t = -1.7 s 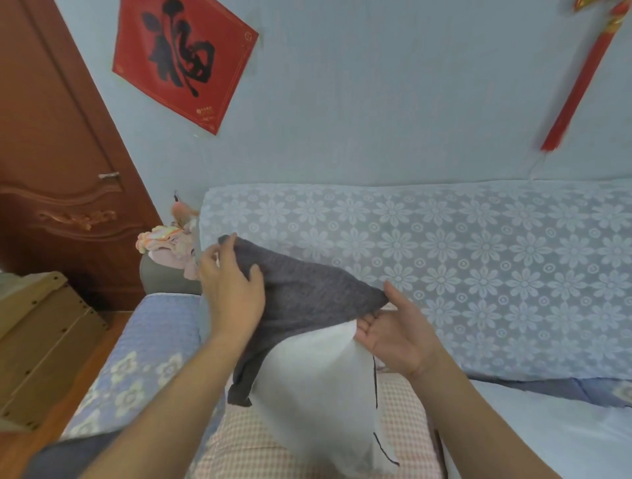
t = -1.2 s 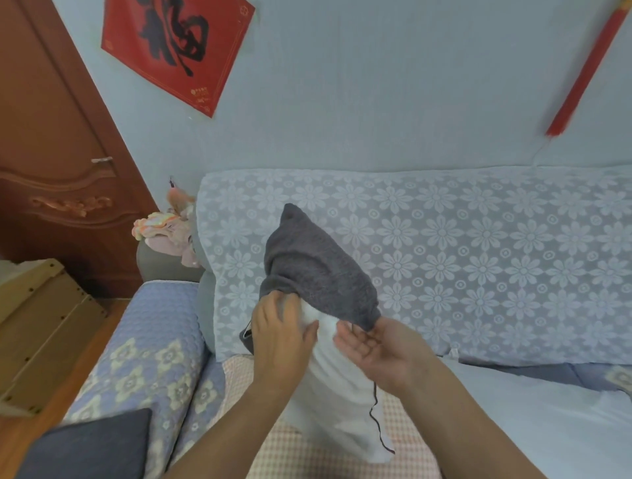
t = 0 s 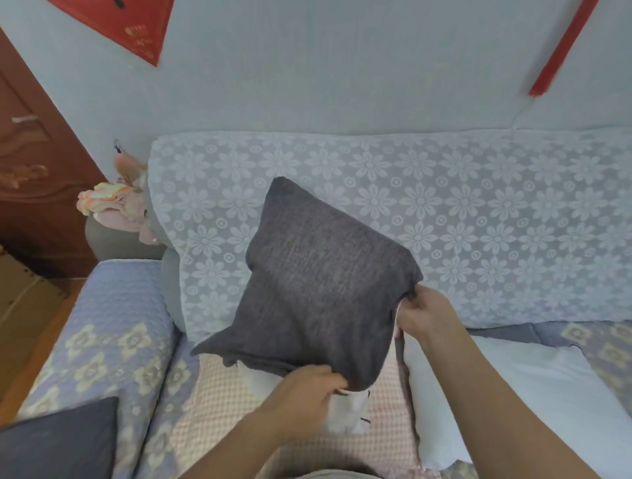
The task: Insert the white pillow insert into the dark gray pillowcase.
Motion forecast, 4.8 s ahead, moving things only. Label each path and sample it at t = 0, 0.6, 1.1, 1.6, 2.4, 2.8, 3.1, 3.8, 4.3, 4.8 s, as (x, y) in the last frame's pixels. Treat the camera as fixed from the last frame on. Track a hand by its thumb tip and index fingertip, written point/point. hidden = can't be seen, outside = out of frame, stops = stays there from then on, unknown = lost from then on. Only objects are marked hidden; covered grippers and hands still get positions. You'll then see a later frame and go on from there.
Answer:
dark gray pillowcase: (316, 286) (286, 358) (145, 376) (142, 321) (239, 346) (256, 327) (258, 329) (241, 322) (271, 348) (261, 363)
white pillow insert with dark red piping: (341, 410) (348, 417) (228, 403) (248, 385) (333, 381) (336, 379) (331, 383) (343, 383) (369, 388) (383, 385)
left hand: (331, 389)/(341, 387) (353, 314)/(360, 273) (102, 341)/(108, 332) (141, 390)/(156, 355) (274, 398)/(280, 390) (241, 377)/(246, 359) (218, 380)/(228, 352) (267, 339)/(278, 317) (325, 374)/(313, 388) (306, 432)/(302, 448)
right hand: (407, 286)/(397, 272) (357, 331)/(349, 346) (222, 425)/(223, 334) (294, 384)/(294, 373) (347, 439)/(339, 394) (393, 409)/(396, 374) (397, 394)/(430, 370) (398, 425)/(409, 398) (373, 425)/(378, 424) (325, 378)/(313, 378)

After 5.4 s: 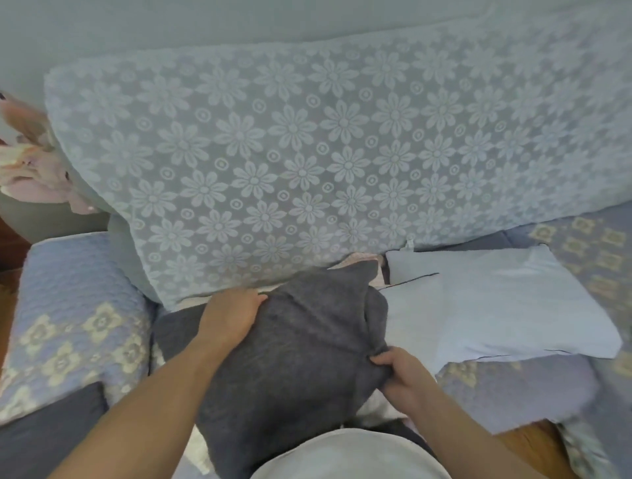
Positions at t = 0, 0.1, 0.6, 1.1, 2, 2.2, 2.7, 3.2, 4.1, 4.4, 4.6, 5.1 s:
dark gray pillowcase: (291, 360) (286, 361) (303, 374) (269, 397) (284, 386) (281, 406) (226, 384) (225, 387) (262, 395) (310, 376) (316, 380) (320, 381)
white pillow insert with dark red piping: (410, 321) (406, 313) (405, 378) (406, 354) (407, 387) (401, 356) (389, 359) (403, 358) (404, 350) (440, 346) (447, 352) (429, 356)
left hand: (266, 295)/(252, 305) (247, 291)/(237, 299) (272, 348)/(259, 356) (260, 309)/(271, 313) (232, 386)/(262, 371) (272, 383)/(293, 368) (304, 360)/(292, 362) (297, 345)/(299, 351) (253, 329)/(261, 317) (294, 379)/(280, 326) (301, 385)/(296, 341) (308, 365)/(326, 361)
right hand: (367, 367)/(365, 353) (391, 375)/(402, 363) (400, 310)/(390, 312) (327, 409)/(312, 410) (354, 317)/(347, 318) (301, 365)/(293, 360) (306, 408)/(281, 400) (322, 353)/(325, 356) (294, 350)/(291, 354) (374, 325)/(370, 332) (378, 328)/(371, 336) (343, 352)/(338, 339)

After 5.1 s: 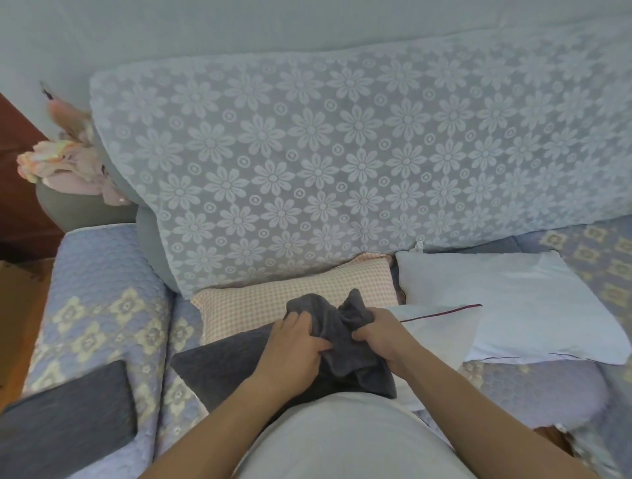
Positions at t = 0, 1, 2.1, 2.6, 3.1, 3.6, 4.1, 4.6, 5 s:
dark gray pillowcase: (331, 360) (246, 361) (307, 219) (307, 219) (296, 212) (294, 224) (300, 238) (306, 232) (294, 218)
white pillow insert with dark red piping: (434, 341) (397, 375) (364, 340) (364, 329) (359, 327) (364, 328) (367, 341) (373, 345) (356, 335)
left hand: (320, 345)/(336, 343) (325, 350)/(333, 344) (320, 253)/(316, 256) (295, 236)/(303, 231) (314, 236)/(315, 236) (334, 274)/(342, 261) (351, 285)/(356, 281) (351, 271)/(351, 258) (350, 254)/(335, 235)
right hand: (353, 334)/(348, 323) (334, 334)/(333, 325) (347, 272)/(342, 264) (330, 241)/(328, 241) (331, 246)/(317, 238) (326, 241)/(326, 230) (396, 349)/(410, 342) (363, 280)/(373, 287) (345, 277)/(350, 280)

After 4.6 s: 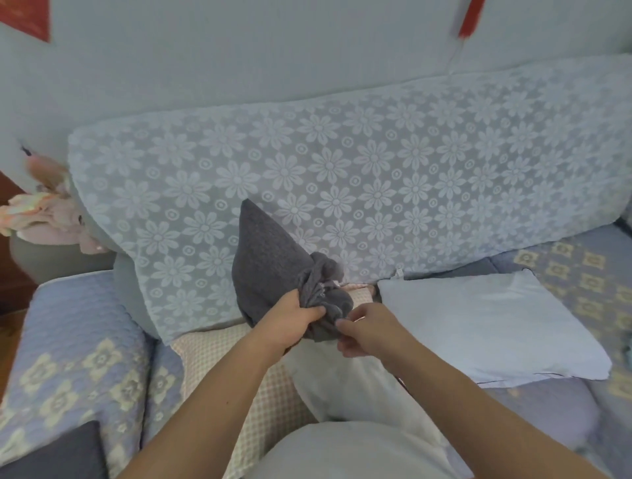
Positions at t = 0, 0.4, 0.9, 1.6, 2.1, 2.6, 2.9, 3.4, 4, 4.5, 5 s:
dark gray pillowcase: (279, 274) (266, 261) (263, 261) (274, 262) (271, 260) (269, 262) (268, 263) (269, 262) (279, 267) (283, 276) (195, 314)
white pillow insert with dark red piping: (351, 385) (333, 375) (333, 375) (336, 375) (329, 373) (335, 379) (336, 379) (336, 384) (349, 373) (389, 357) (322, 353)
left hand: (325, 309)/(325, 296) (322, 293)/(308, 274) (323, 306)/(321, 291) (308, 276)/(319, 289) (312, 277)/(321, 291) (308, 277)/(319, 288) (308, 276)/(321, 287) (309, 274)/(320, 288) (337, 298)/(328, 298) (360, 316)/(352, 307) (301, 300)/(300, 283)
right hand: (337, 318)/(347, 325) (319, 316)/(325, 319) (320, 302)/(315, 292) (341, 311)/(345, 318) (330, 300)/(325, 290) (322, 307)/(321, 311) (332, 301)/(331, 304) (325, 307)/(331, 312) (378, 342)/(390, 335) (427, 340)/(429, 331) (329, 293)/(320, 297)

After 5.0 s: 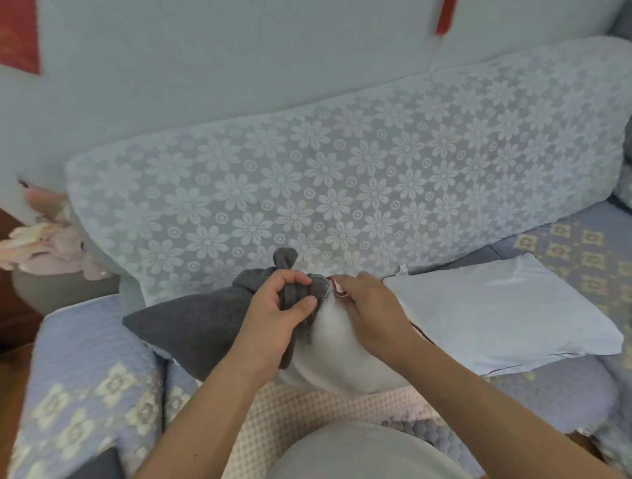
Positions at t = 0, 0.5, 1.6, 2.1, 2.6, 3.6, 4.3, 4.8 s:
dark gray pillowcase: (212, 324) (223, 320) (270, 333) (268, 338) (275, 333) (274, 339) (278, 347) (278, 330)
white pillow insert with dark red piping: (341, 351) (349, 359) (380, 375) (385, 382) (395, 388) (406, 397) (421, 360) (392, 385)
left hand: (315, 300)/(313, 284) (320, 305)/(322, 297) (331, 349)/(353, 299) (336, 359)/(364, 325) (379, 353)/(361, 328) (373, 367)/(371, 341) (375, 388)/(382, 363) (379, 336)/(379, 314)
right hand: (341, 292)/(332, 296) (328, 302)/(327, 302) (377, 335)/(374, 342) (365, 346)/(363, 343) (383, 356)/(366, 345) (392, 371)/(368, 352) (421, 391)/(405, 384) (384, 320)/(383, 327)

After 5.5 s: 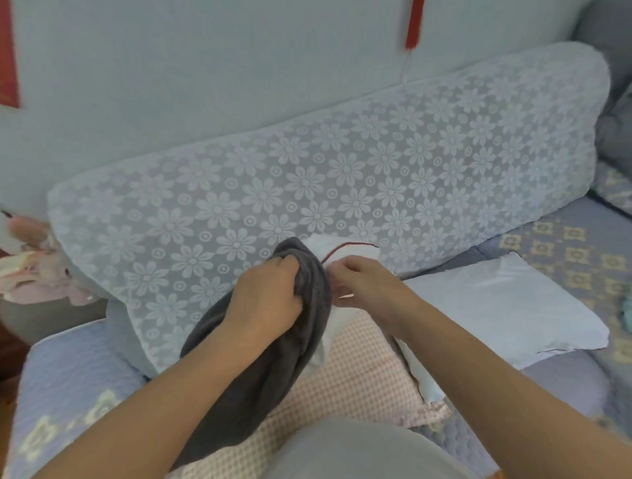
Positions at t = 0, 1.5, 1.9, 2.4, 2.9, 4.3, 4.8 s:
dark gray pillowcase: (272, 360) (329, 371) (335, 377) (343, 339) (281, 333) (334, 347) (317, 360)
white pillow insert with dark red piping: (341, 296) (389, 335) (382, 350) (425, 335) (357, 356) (391, 380) (394, 387)
left hand: (296, 282)/(297, 274) (285, 373)/(290, 371) (298, 368)/(303, 369) (316, 322)/(303, 323) (258, 270)/(233, 240) (328, 345)/(328, 349) (298, 297)/(288, 296)
right hand: (331, 266)/(323, 277) (330, 316)/(333, 323) (316, 327)/(321, 332) (409, 239)/(416, 256) (349, 252)/(364, 269) (311, 296)/(313, 283) (333, 283)/(328, 290)

